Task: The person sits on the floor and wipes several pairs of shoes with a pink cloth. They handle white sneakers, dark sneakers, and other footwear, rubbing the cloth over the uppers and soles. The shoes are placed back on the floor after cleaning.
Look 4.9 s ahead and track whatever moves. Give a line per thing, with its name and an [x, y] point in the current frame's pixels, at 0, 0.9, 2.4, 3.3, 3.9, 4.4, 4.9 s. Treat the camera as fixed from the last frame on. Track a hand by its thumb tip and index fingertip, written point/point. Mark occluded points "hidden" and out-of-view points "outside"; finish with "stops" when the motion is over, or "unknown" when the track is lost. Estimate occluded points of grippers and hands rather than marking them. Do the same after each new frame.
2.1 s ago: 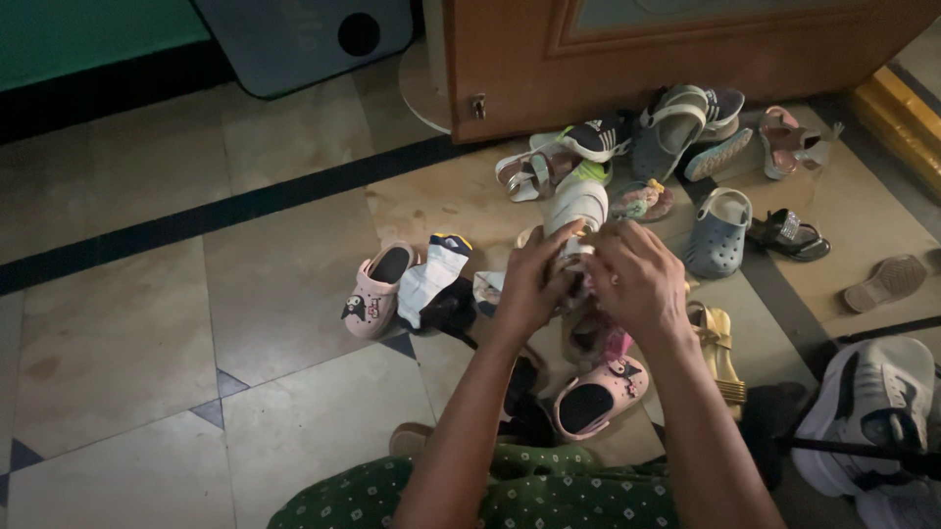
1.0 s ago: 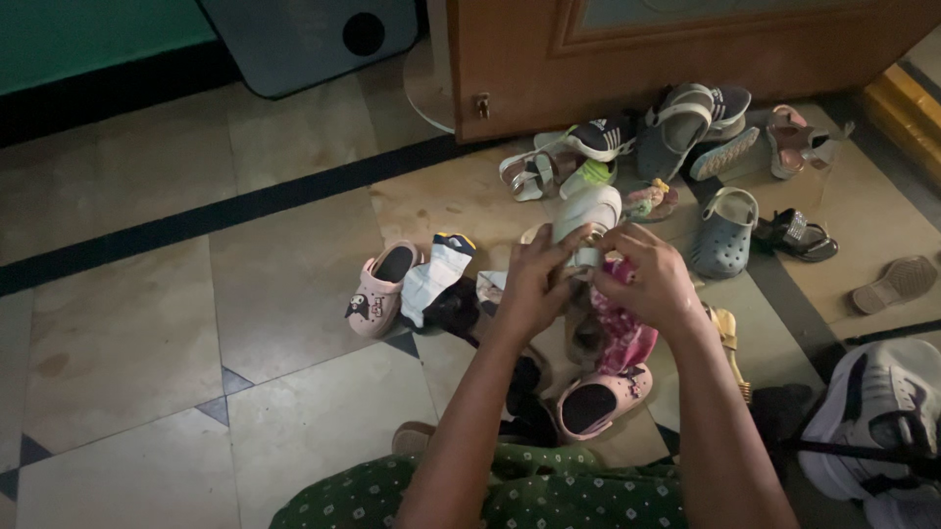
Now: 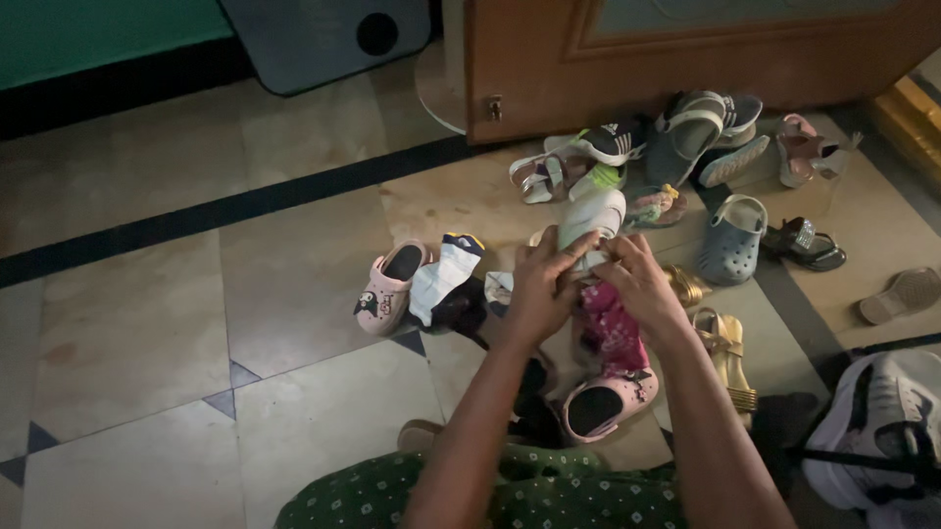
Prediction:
white child's sneaker: [590, 231] [537, 216] [653, 288] [667, 325] [682, 347] [698, 320] [638, 302]
white child's sneaker: hidden [588, 307] [601, 315] [621, 320] [627, 317] [658, 297] [600, 301]
pink patterned cloth: [613, 323] [633, 313] [686, 406] [695, 446] [698, 453] stops
left hand: [571, 278]/[598, 230] [540, 245]/[514, 190] [592, 327]/[591, 295] [608, 364]/[615, 332] [623, 363]/[613, 329] [602, 357]/[591, 315] [555, 349]/[590, 327]
right hand: [596, 269]/[598, 253] [640, 251]/[646, 221] [657, 362]/[664, 328] [659, 368]/[644, 328] [623, 367]/[628, 323] [646, 352]/[658, 320] [618, 389]/[615, 359]

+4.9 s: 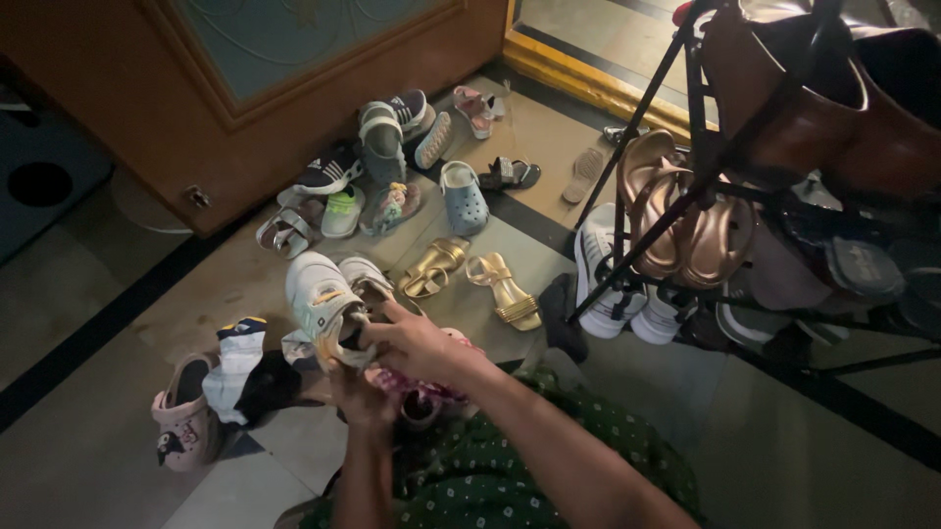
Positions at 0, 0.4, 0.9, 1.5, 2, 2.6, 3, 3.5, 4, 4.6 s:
white child's sneaker: [370, 288] [363, 280] [331, 314] [562, 281] [732, 388] [826, 430] [831, 401] [795, 405] [797, 382] [840, 371]
white child's sneaker: [328, 307] [323, 301] [273, 343] [448, 304] [625, 412] [723, 446] [738, 420] [720, 429] [717, 398] [758, 372]
left hand: [330, 366]/[361, 329] [307, 365]/[342, 322] [272, 422]/[299, 332] [442, 467]/[504, 396] [562, 500]/[645, 419] outside/[741, 443] [644, 498]/[737, 411] [646, 512]/[727, 401] [642, 474]/[717, 388] [684, 433]/[746, 376]
right hand: [385, 365]/[365, 345] [391, 371]/[355, 342] [412, 343]/[407, 325] [374, 394]/[354, 324] [611, 333]/[621, 213] outside outside outside outside outside

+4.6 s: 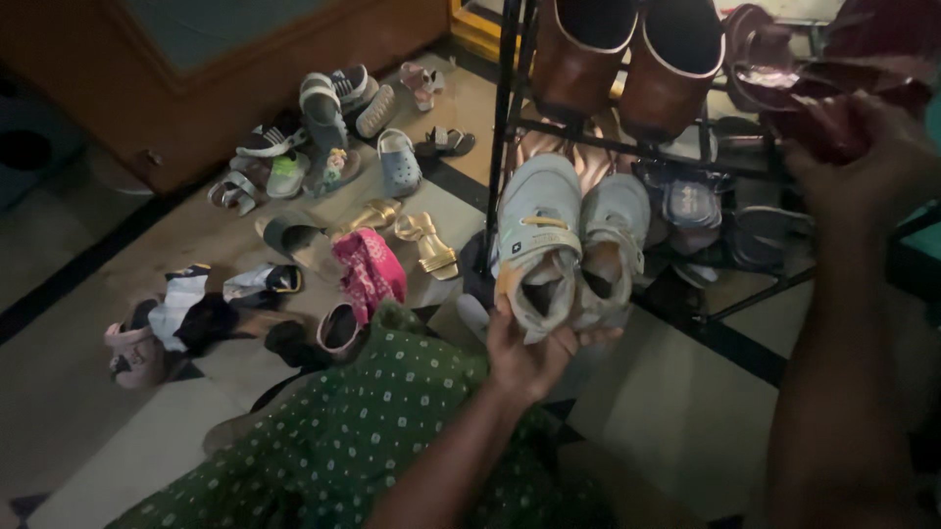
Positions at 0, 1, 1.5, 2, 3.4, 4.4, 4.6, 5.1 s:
white child's sneaker: [612, 250] [492, 283] [503, 289] [504, 290] [508, 284] [545, 271] [555, 272] [604, 248]
white child's sneaker: [538, 247] [430, 295] [439, 301] [438, 301] [441, 293] [477, 276] [487, 274] [536, 266]
pair of maroon sandals: [823, 81] [630, 295] [610, 211] [587, 186] stops
left hand: [494, 301]/[556, 263] [393, 359]/[449, 303] [401, 362]/[461, 310] [401, 357]/[463, 309] [402, 350]/[465, 302] [431, 329]/[499, 286] [440, 326]/[511, 283] [496, 318]/[549, 302]
right hand: [798, 154]/[858, 111] [643, 388]/[691, 331] [581, 246]/[628, 211] [551, 224]/[602, 173] [529, 196]/[566, 154] [605, 225]/[603, 194] [608, 230]/[606, 198] [554, 342]/[584, 289]

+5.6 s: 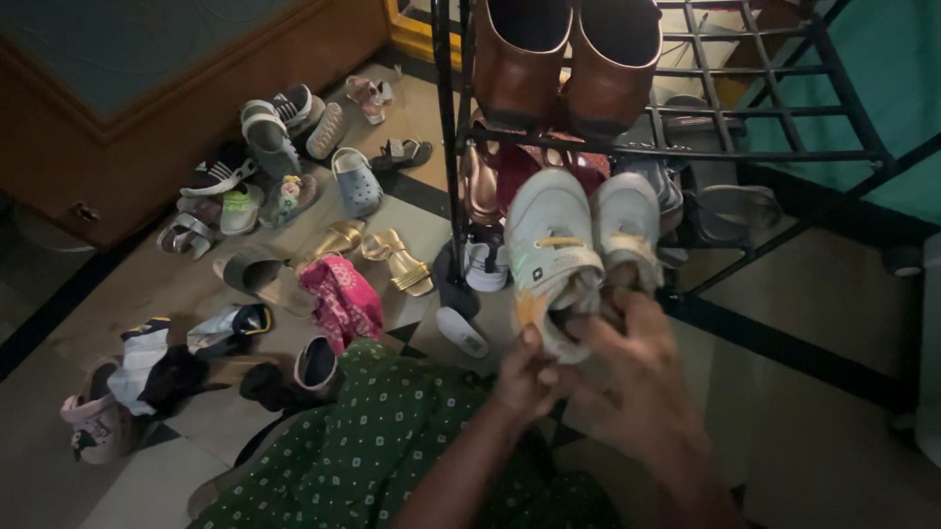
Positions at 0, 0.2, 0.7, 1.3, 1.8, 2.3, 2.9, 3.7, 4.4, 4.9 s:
white child's sneaker: [629, 240] [686, 190] [868, 19] [791, 0] hidden hidden hidden hidden hidden hidden
white child's sneaker: [554, 262] [611, 223] [776, 34] [726, 35] hidden hidden hidden hidden hidden hidden
pink patterned cloth: [343, 300] [343, 300] [343, 300] [343, 300] [343, 300] [343, 300] [335, 288] [307, 263] [307, 238] [312, 238]
left hand: [531, 327]/[571, 314] [588, 294]/[610, 269] [749, 132]/[745, 44] [686, 174]/[688, 138] [688, 158]/[691, 131] [612, 216]/[627, 190] [354, 290]/[351, 288] [264, 195]/[271, 192] [251, 261]/[248, 248] [249, 247]/[229, 224]
right hand: [555, 375]/[576, 321] [599, 316]/[638, 276] [770, 90]/[800, 63] [734, 79]/[769, 16] [653, 84]/[680, 44] unknown

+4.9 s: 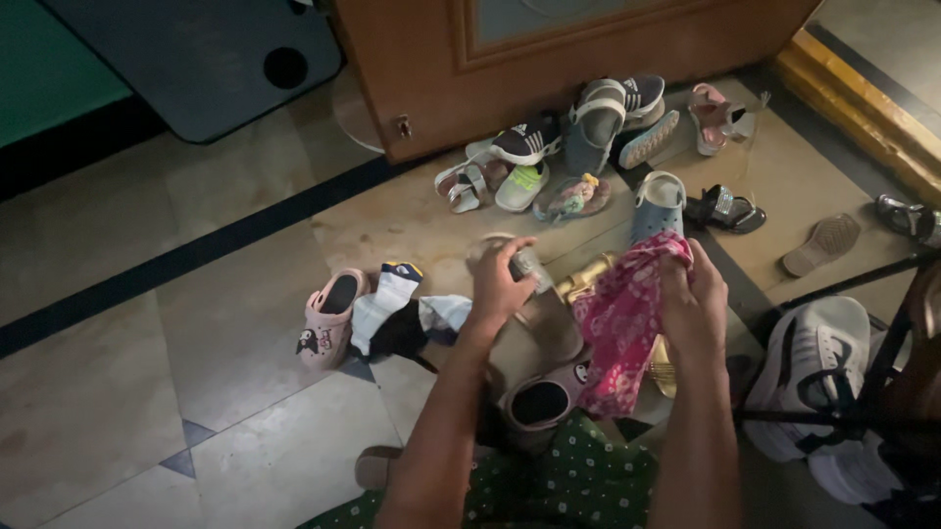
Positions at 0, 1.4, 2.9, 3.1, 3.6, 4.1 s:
pink patterned cloth: [625, 320] [622, 306] [754, 351] [750, 344] [751, 341] [738, 327]
olive slide sandal: [532, 297] [382, 422] [375, 430] stops
navy sneaker with white stripes: [525, 141] [525, 141] [526, 142] [526, 146] [510, 177] [545, 253]
left hand: [537, 274]/[531, 241] [415, 376]/[423, 370] [534, 184]/[530, 131] [534, 182]/[520, 122] [524, 173]/[508, 152] [550, 233]/[532, 230]
right hand: [668, 253]/[661, 260] [664, 257]/[653, 248] [910, 355]/[893, 332] [912, 353]/[895, 332] [921, 359]/[900, 340] [871, 316]/[850, 303]

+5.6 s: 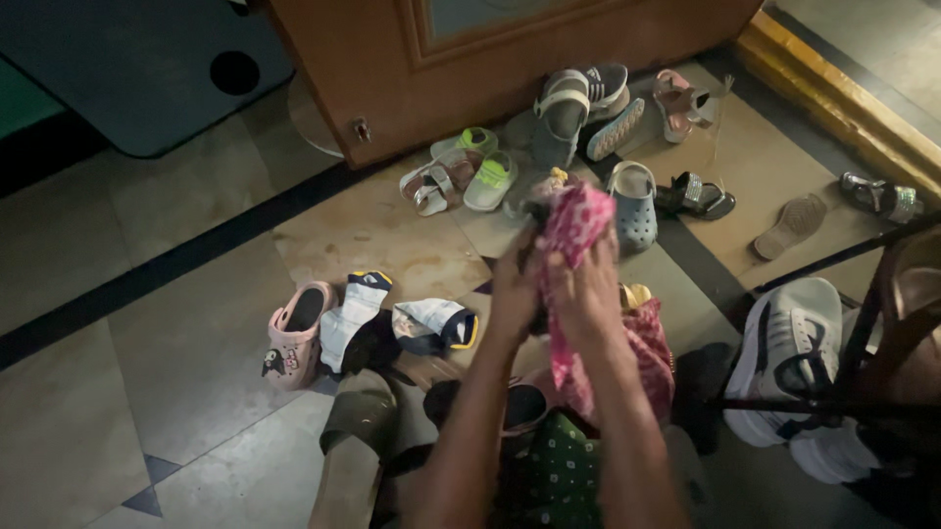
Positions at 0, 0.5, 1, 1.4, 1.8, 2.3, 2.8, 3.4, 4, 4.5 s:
pink patterned cloth: [585, 272] [565, 302] [608, 263] [569, 291] [601, 269] [552, 292] [604, 257] [561, 270] [560, 269] [594, 287]
navy sneaker with white stripes: [538, 242] [500, 205] [562, 286] [499, 181] [553, 278] [475, 188] [562, 277] [509, 205] [511, 222] [527, 239]
left hand: [543, 247]/[541, 221] [490, 207]/[482, 184] [562, 248]/[551, 223] [475, 162]/[469, 152] [548, 235]/[549, 214] [457, 171]/[449, 158] [561, 237]/[547, 212] [514, 205]/[493, 185] [511, 208]/[493, 192] [471, 226]/[504, 226]
right hand: [558, 258]/[565, 221] [524, 278]/[529, 244] [578, 241]/[584, 214] [524, 269]/[528, 244] [576, 242]/[573, 215] [511, 275]/[509, 253] [584, 232]/[575, 211] [539, 251]/[543, 230] [541, 254]/[544, 234] [588, 241]/[585, 244]

